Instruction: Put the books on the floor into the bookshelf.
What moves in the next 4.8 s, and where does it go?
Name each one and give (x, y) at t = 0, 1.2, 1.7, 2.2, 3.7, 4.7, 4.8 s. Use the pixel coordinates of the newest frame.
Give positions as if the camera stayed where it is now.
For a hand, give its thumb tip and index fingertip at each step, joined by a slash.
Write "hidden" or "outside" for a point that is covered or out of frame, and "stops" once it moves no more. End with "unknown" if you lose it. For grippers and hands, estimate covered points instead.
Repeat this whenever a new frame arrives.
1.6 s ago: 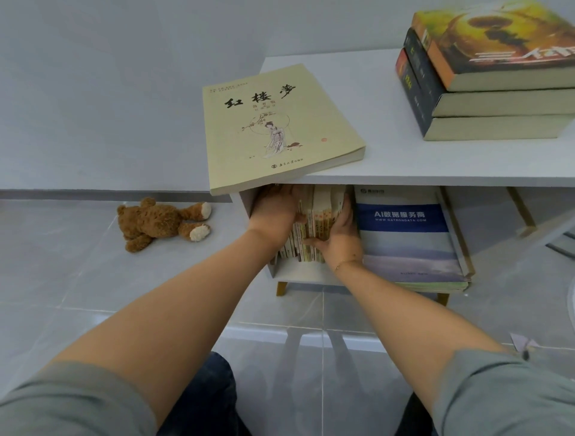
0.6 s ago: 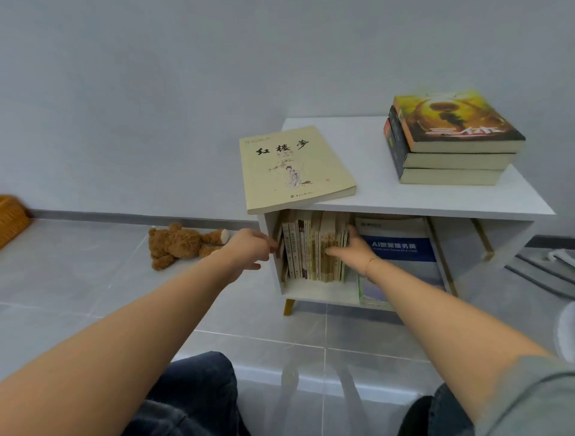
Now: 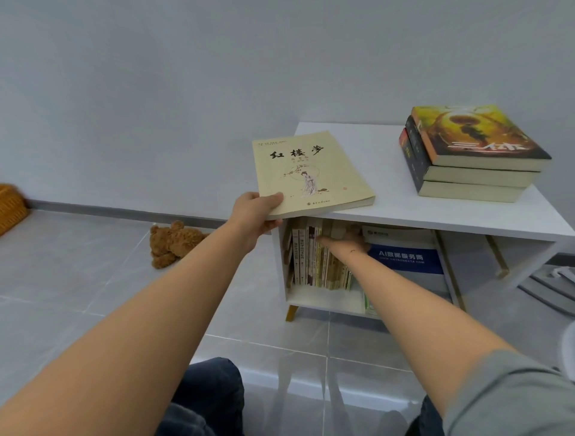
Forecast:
cream paperback with Chinese title: (308, 174) (266, 225) (284, 320) (351, 260) (349, 256) (321, 248) (321, 248)
row of thin paperback books: (319, 256) (352, 257) (366, 257) (366, 273) (367, 271) (335, 259) (335, 258)
left hand: (283, 195)/(273, 199) (241, 222)/(245, 215) (283, 300)/(287, 291) (329, 285)/(335, 257) (354, 302)/(341, 251) (329, 279)/(321, 279) (326, 274)/(318, 276)
right hand: (315, 236)/(346, 231) (356, 256)/(390, 248) (369, 265)/(390, 265) (372, 265)/(397, 263) (368, 257)/(387, 254) (342, 254)/(362, 239) (337, 273)/(360, 240)

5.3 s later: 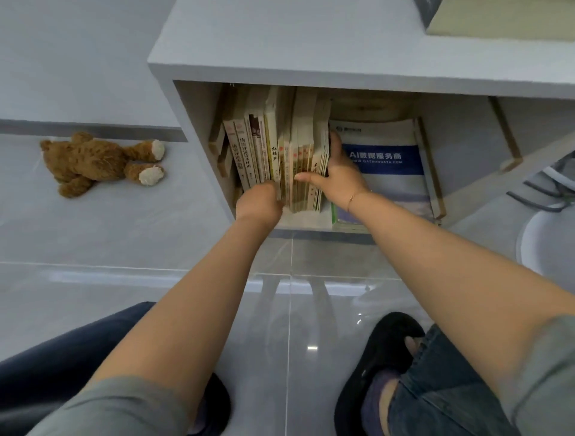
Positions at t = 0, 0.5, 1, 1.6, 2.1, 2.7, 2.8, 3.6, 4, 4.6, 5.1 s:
cream paperback with Chinese title: (278, 135) (278, 132) (278, 132) (276, 137) (270, 156) (251, 197) (232, 223) (210, 254) (246, 198) (250, 164) (300, 118)
row of thin paperback books: (289, 153) (290, 159) (294, 154) (290, 154) (301, 155) (295, 162) (286, 158) (284, 162) (307, 160) (304, 165) (311, 167)
left hand: (280, 196)/(275, 192) (273, 135)/(262, 89) (270, 126)/(262, 84) (251, 122)/(257, 105) (262, 126)/(263, 127) (229, 191)/(229, 171) (192, 213)/(193, 197) (173, 222)/(174, 203) (211, 150)/(218, 146) (212, 197)/(225, 150) (276, 142)/(289, 104)
right hand: (295, 173)/(327, 131) (288, 174)/(315, 108) (298, 174)/(334, 114) (298, 171)/(315, 136) (328, 126)/(327, 126) (287, 104)/(319, 112) (270, 95)/(292, 111) (259, 114)/(286, 121) (287, 127)/(359, 115) (294, 135)/(366, 121) (292, 131)/(363, 118)

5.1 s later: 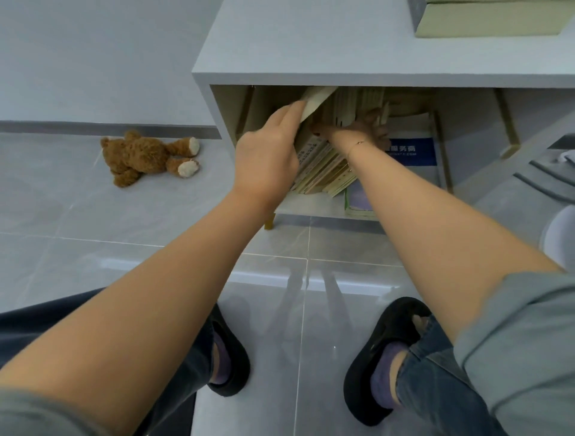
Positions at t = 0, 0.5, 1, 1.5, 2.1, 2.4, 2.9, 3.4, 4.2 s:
cream paperback with Chinese title: (307, 112) (281, 119) (264, 145) (259, 143) hidden hidden hidden hidden (252, 116)
row of thin paperback books: (323, 157) (314, 148) (299, 145) (295, 143) (302, 144) (303, 143) (302, 145) (301, 147) (305, 155)
left hand: (287, 132)/(299, 101) (266, 120)/(269, 102) (263, 148)/(251, 89) (245, 131)/(250, 83) (252, 132)/(262, 94) (253, 122)/(269, 78) (279, 149)/(290, 83) (282, 125)/(278, 101) (302, 142)/(320, 93)
right hand: (306, 125)/(372, 112) (324, 103)/(346, 120) (306, 143)/(331, 107) (308, 163)/(335, 108) (319, 158)/(340, 116) (313, 156)/(341, 99) (305, 153)/(342, 104) (310, 148)/(330, 114) (321, 172)/(333, 139)

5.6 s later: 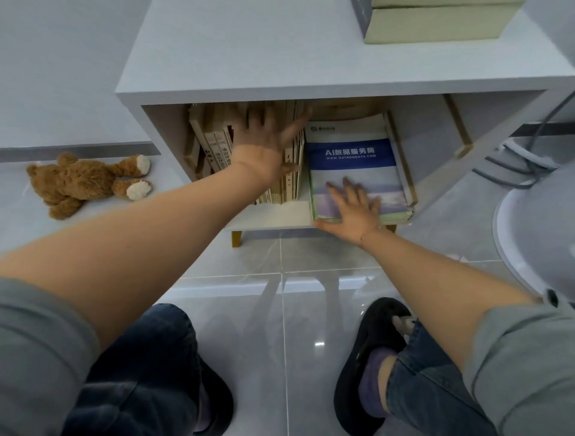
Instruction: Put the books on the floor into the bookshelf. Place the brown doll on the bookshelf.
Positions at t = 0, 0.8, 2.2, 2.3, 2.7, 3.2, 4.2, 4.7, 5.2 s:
row of thin paperback books: (270, 166) (271, 167) (263, 154) (264, 152) (266, 152) (266, 160) (257, 167) stops
left hand: (299, 164)/(301, 106) (262, 161)/(301, 113) (230, 152)/(237, 104) (229, 149)/(238, 97) (232, 147)/(244, 91) (239, 147)/(241, 123) (25, 216)/(38, 217) (103, 196)/(105, 191) (143, 209)/(131, 191)
right hand: (317, 220)/(328, 183) (285, 206)/(306, 166) (237, 184)/(308, 168) (236, 180)/(308, 163) (251, 183)/(312, 153) (272, 192)/(298, 159) (79, 199)/(74, 185) (137, 197)/(132, 186) (154, 202)/(152, 189)

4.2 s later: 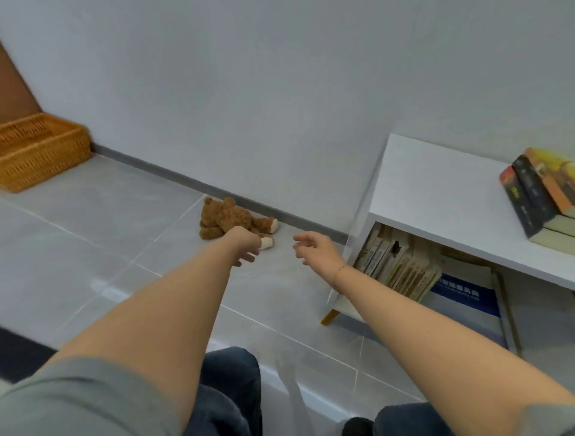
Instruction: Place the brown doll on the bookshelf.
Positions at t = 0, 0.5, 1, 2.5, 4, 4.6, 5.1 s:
brown teddy bear: (234, 218) (234, 218) (232, 225) (246, 256) (448, 165) (450, 126) (461, 122)
left hand: (258, 244)/(254, 246) (257, 240)/(257, 237) (263, 258)/(260, 241) (248, 256)/(240, 247) (433, 180)/(427, 148) (440, 141)/(434, 120) (421, 144)/(422, 134)
right hand: (297, 250)/(292, 239) (285, 252)/(283, 243) (287, 260)/(288, 250) (280, 268)/(274, 271) (476, 165)/(469, 162) (465, 133)/(465, 135) (480, 153)/(466, 159)

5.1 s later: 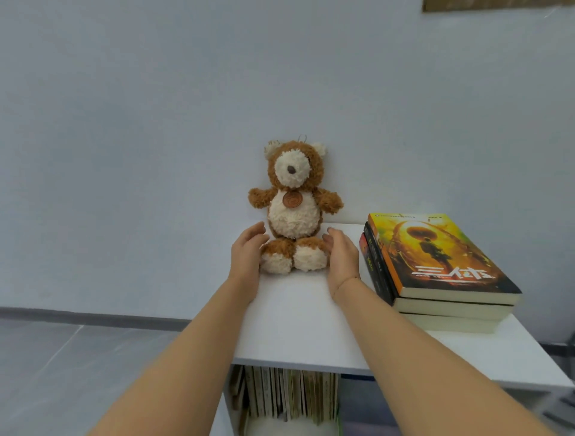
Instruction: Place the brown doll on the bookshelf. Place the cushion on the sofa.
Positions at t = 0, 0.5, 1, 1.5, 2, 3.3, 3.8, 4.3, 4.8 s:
left hand: (267, 238)/(267, 226) (371, 358)/(375, 317) unknown
right hand: (325, 234)/(317, 241) (508, 375)/(480, 349) unknown

